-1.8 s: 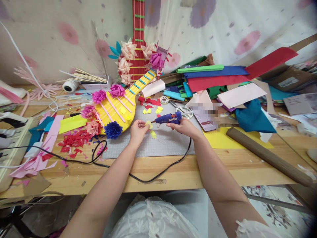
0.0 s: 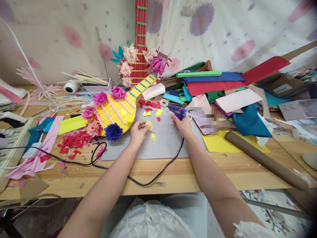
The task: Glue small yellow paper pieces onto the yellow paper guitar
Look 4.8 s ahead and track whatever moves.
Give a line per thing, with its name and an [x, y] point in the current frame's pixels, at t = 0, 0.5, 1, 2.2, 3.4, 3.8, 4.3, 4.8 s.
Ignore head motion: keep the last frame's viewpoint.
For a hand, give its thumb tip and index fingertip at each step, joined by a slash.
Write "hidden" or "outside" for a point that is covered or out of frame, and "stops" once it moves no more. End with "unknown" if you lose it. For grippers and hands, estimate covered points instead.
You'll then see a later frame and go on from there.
small yellow paper petal: [149, 125] [147, 121] [143, 120] [140, 121] [132, 120] stops
left hand: [151, 126]/[147, 123] [148, 122]/[145, 121] [145, 122]/[143, 122] [139, 132]/[138, 126] [131, 125]/[128, 103] [132, 125]/[130, 103] [133, 125]/[130, 104] [130, 123]/[129, 103]
right hand: [173, 115]/[174, 118] [172, 121]/[178, 120] [149, 121]/[151, 119] [145, 121]/[149, 116] [136, 121]/[139, 115] [136, 120]/[139, 113] [136, 121]/[138, 114] [134, 120]/[136, 114]

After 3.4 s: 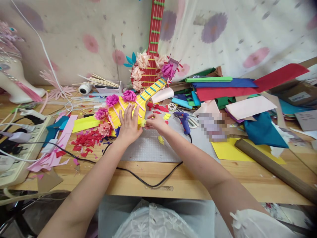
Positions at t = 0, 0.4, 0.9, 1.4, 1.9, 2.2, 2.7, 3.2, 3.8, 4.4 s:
left hand: [141, 126]/[139, 106] [142, 126]/[142, 106] [143, 127]/[141, 106] [140, 125]/[140, 105] [140, 125]/[139, 105] [139, 124]/[139, 105] [138, 125]/[139, 106] [129, 118]/[133, 104] [130, 120]/[140, 106] [138, 118]/[143, 108]
right hand: [145, 123]/[149, 117] [146, 122]/[149, 116] [145, 123]/[147, 117] [143, 122]/[145, 116] [145, 121]/[147, 115] [144, 116]/[148, 115] [147, 122]/[147, 117] [144, 123]/[144, 116] [145, 123]/[141, 116] [145, 123]/[140, 116]

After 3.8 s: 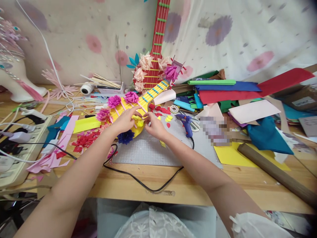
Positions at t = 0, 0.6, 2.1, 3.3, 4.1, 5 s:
small yellow paper petal: [162, 141] [162, 141] [162, 141] [162, 141] [163, 133] [160, 132]
left hand: [132, 122]/[142, 108] [140, 120]/[145, 110] [138, 128]/[142, 111] [140, 116]/[142, 102] [163, 136]/[158, 127] [160, 131]/[154, 130]
right hand: [147, 126]/[143, 118] [147, 125]/[142, 118] [147, 127]/[143, 118] [163, 132]/[161, 129] [162, 134]/[164, 128] [190, 128]/[193, 128]

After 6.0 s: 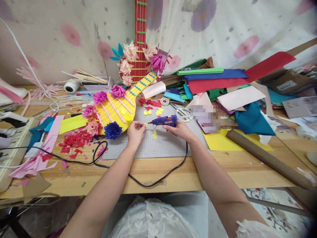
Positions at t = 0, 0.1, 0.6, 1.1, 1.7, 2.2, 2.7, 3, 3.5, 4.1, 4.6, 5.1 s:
blue hot glue gun: [165, 121] [165, 121] [165, 121] [164, 121] [167, 121] [176, 112] stops
small yellow paper petal: [146, 124] [146, 125] [146, 125] [146, 125] [146, 125] [147, 123] [148, 122] [144, 122] [139, 121] [131, 123] [130, 123] [129, 119]
left hand: [147, 124]/[142, 125] [146, 125]/[142, 125] [147, 125]/[142, 125] [147, 126]/[142, 126] [148, 125]/[142, 126] [149, 123]/[143, 124] [151, 121]/[145, 124] [143, 121]/[139, 123] [140, 124]/[136, 125] [125, 130]/[120, 109] [128, 127]/[124, 106] [126, 122]/[126, 103]
right hand: [162, 126]/[166, 128] [162, 126]/[166, 129] [161, 127]/[166, 129] [161, 127]/[166, 129] [165, 126]/[168, 129] [171, 116]/[175, 117] [156, 123]/[159, 123] [142, 121]/[146, 121] [140, 121]/[146, 118] [132, 125]/[138, 121] [131, 123]/[137, 120] [133, 120]/[137, 119]

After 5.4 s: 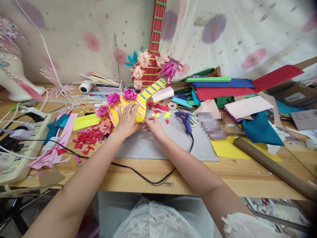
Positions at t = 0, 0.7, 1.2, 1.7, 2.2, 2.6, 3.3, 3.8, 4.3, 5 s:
small yellow paper petal: [163, 135] [163, 135] [163, 135] [163, 135] [163, 134] [162, 128] [162, 129] [162, 129] [163, 127] [161, 126]
left hand: [137, 122]/[139, 105] [132, 118]/[135, 103] [156, 127]/[162, 118] [152, 131]/[155, 124] [152, 131]/[156, 125] [165, 131]/[158, 125] [160, 130]/[156, 124] [160, 128]/[154, 123] [160, 125]/[151, 123] [160, 126]/[150, 125]
right hand: [144, 121]/[148, 120] [152, 118]/[155, 117] [164, 134]/[162, 131] [164, 137]/[163, 136] [162, 132]/[163, 131] [162, 127]/[164, 124] [162, 127]/[164, 124] [162, 128]/[165, 124] [164, 125]/[168, 124] [186, 125]/[190, 126]

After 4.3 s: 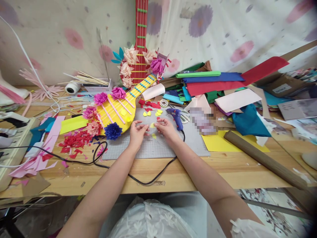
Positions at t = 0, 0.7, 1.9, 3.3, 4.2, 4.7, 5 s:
blue hot glue gun: [176, 115] [176, 115] [168, 122] [174, 114] stops
small yellow paper petal: [152, 126] [150, 125] [147, 124] [149, 122] [120, 121] stops
left hand: [149, 124]/[141, 122] [150, 124]/[140, 125] [148, 124]/[140, 125] [149, 122]/[141, 120] [122, 121]/[118, 115] [125, 122]/[120, 115] [125, 121]/[122, 117]
right hand: [154, 124]/[158, 122] [176, 123]/[181, 123] [164, 127]/[168, 129] [170, 116]/[173, 117] stops

